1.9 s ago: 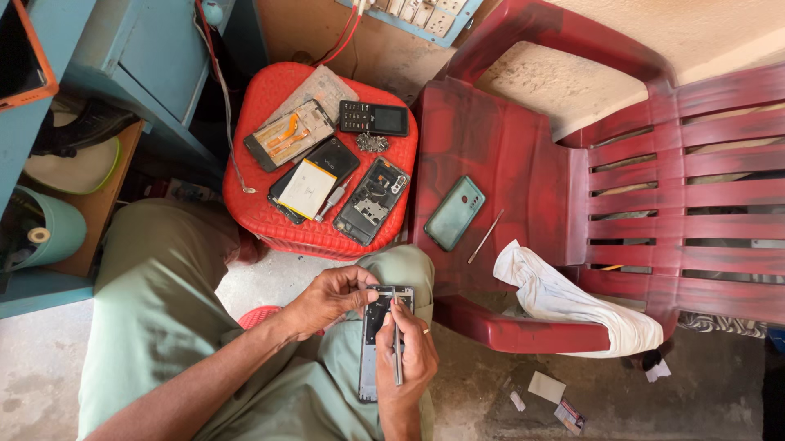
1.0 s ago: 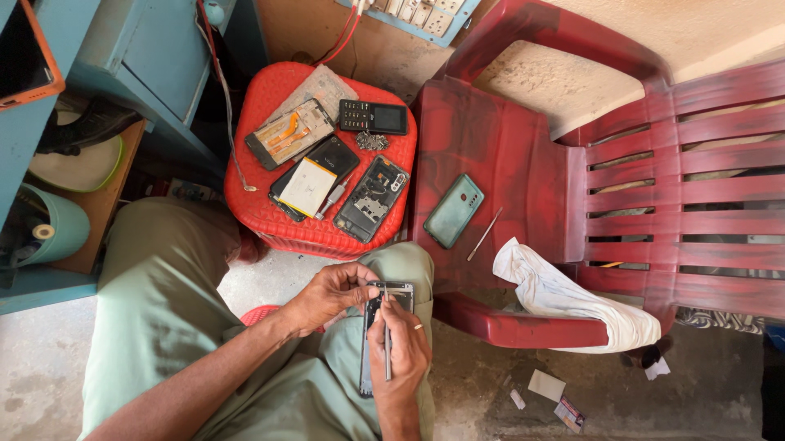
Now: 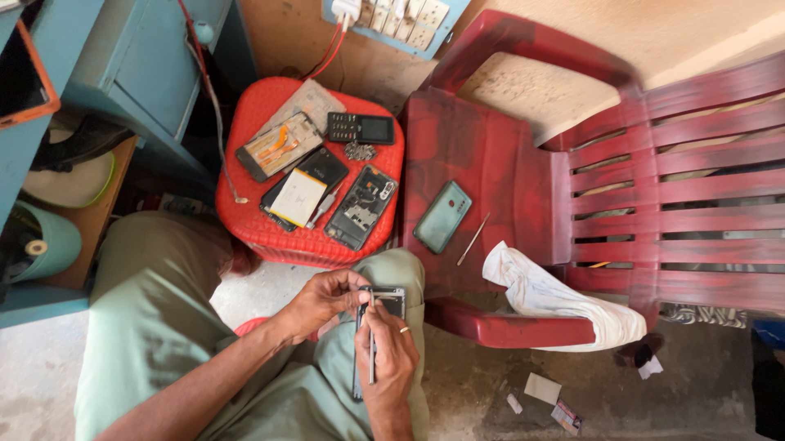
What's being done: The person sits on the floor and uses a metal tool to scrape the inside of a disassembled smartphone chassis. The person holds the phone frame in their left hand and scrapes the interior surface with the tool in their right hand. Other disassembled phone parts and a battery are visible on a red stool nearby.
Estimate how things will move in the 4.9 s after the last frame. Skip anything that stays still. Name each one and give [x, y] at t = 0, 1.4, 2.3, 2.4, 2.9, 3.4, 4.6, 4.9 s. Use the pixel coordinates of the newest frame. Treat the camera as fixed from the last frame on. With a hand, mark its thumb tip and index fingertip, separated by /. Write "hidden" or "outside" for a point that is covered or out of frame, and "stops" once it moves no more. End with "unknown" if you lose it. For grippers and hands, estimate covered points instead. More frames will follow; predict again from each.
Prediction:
metal scraping tool: [372, 342] [394, 341] [389, 340] [396, 339] [395, 337] [393, 338] [387, 337] [386, 337]
right hand: [367, 321]/[372, 309] [385, 316]/[390, 304] [381, 315]/[386, 307] [387, 314]/[393, 304] [386, 314]/[394, 303] [384, 315]/[390, 305] [380, 312]/[385, 303] [379, 311]/[384, 302]

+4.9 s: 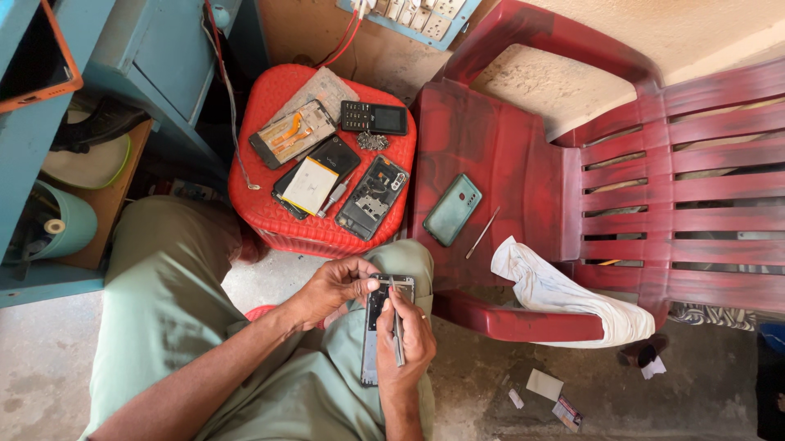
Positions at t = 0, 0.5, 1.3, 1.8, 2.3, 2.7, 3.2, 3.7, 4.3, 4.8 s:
metal scraping tool: [397, 327] [394, 327] [397, 327] [382, 327] [415, 336] [403, 333] stops
right hand: [390, 301]/[396, 292] [387, 302]/[393, 293] [392, 302]/[398, 291] [377, 306]/[382, 295] [403, 308]/[414, 294] [393, 307]/[401, 294] stops

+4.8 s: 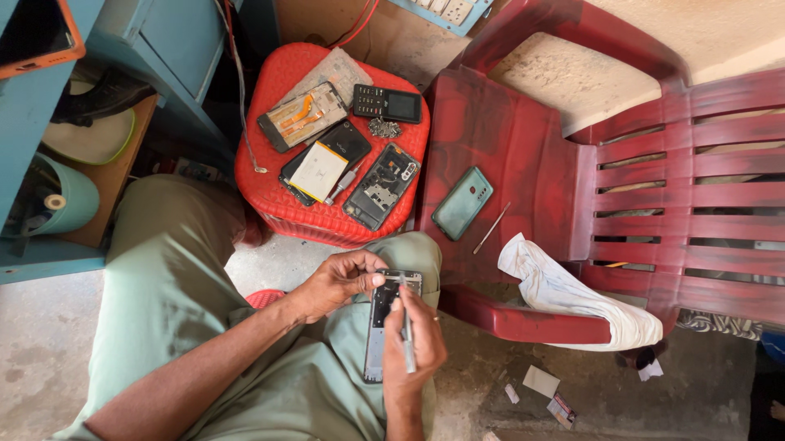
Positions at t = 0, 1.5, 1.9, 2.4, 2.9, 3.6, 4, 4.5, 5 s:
metal scraping tool: [406, 328] [401, 330] [400, 326] [399, 328] [392, 325] [392, 323] [389, 322] [394, 323] [403, 319]
right hand: [400, 302]/[407, 288] [393, 304]/[400, 290] [394, 302]/[400, 290] [392, 303]/[398, 291] [384, 300]/[390, 288] [384, 299]/[391, 286] [380, 298]/[386, 284] [384, 300]/[391, 287] [381, 299]/[386, 281]

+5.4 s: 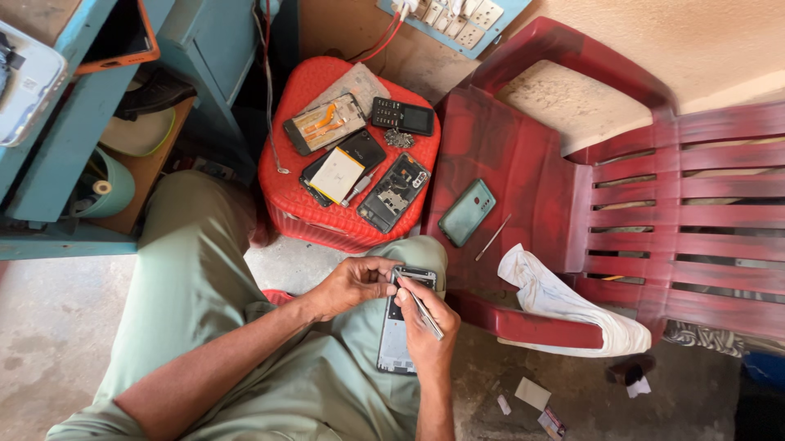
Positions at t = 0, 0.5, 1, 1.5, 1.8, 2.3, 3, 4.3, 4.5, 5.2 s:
metal scraping tool: [422, 310] [421, 313] [413, 314] [414, 313] [424, 313] [413, 310] [414, 313] [432, 317] [436, 318] [425, 315]
right hand: [401, 294]/[405, 278] [406, 290]/[412, 276] [404, 291]/[410, 278] [402, 289]/[410, 274] [403, 295]/[406, 281] [402, 289]/[408, 276] [403, 291]/[410, 279] [421, 293]/[428, 281] [429, 293]/[435, 282] [418, 291]/[426, 280]

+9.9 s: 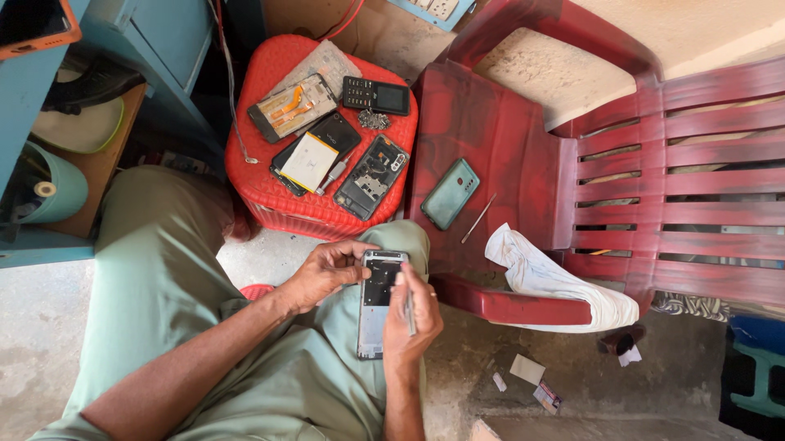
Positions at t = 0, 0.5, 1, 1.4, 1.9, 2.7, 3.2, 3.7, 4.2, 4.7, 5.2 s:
metal scraping tool: [408, 303] [405, 302] [413, 308] [423, 314] [428, 324] [409, 303] [409, 302] [408, 300] [397, 303] [389, 305] [395, 304]
right hand: [402, 278]/[407, 265] [398, 278]/[404, 265] [410, 280]/[417, 271] [417, 284]/[423, 275] [420, 297]/[424, 287] [396, 279]/[403, 267] [397, 279]/[402, 265] [398, 278]/[402, 266] [387, 282]/[392, 269] stops

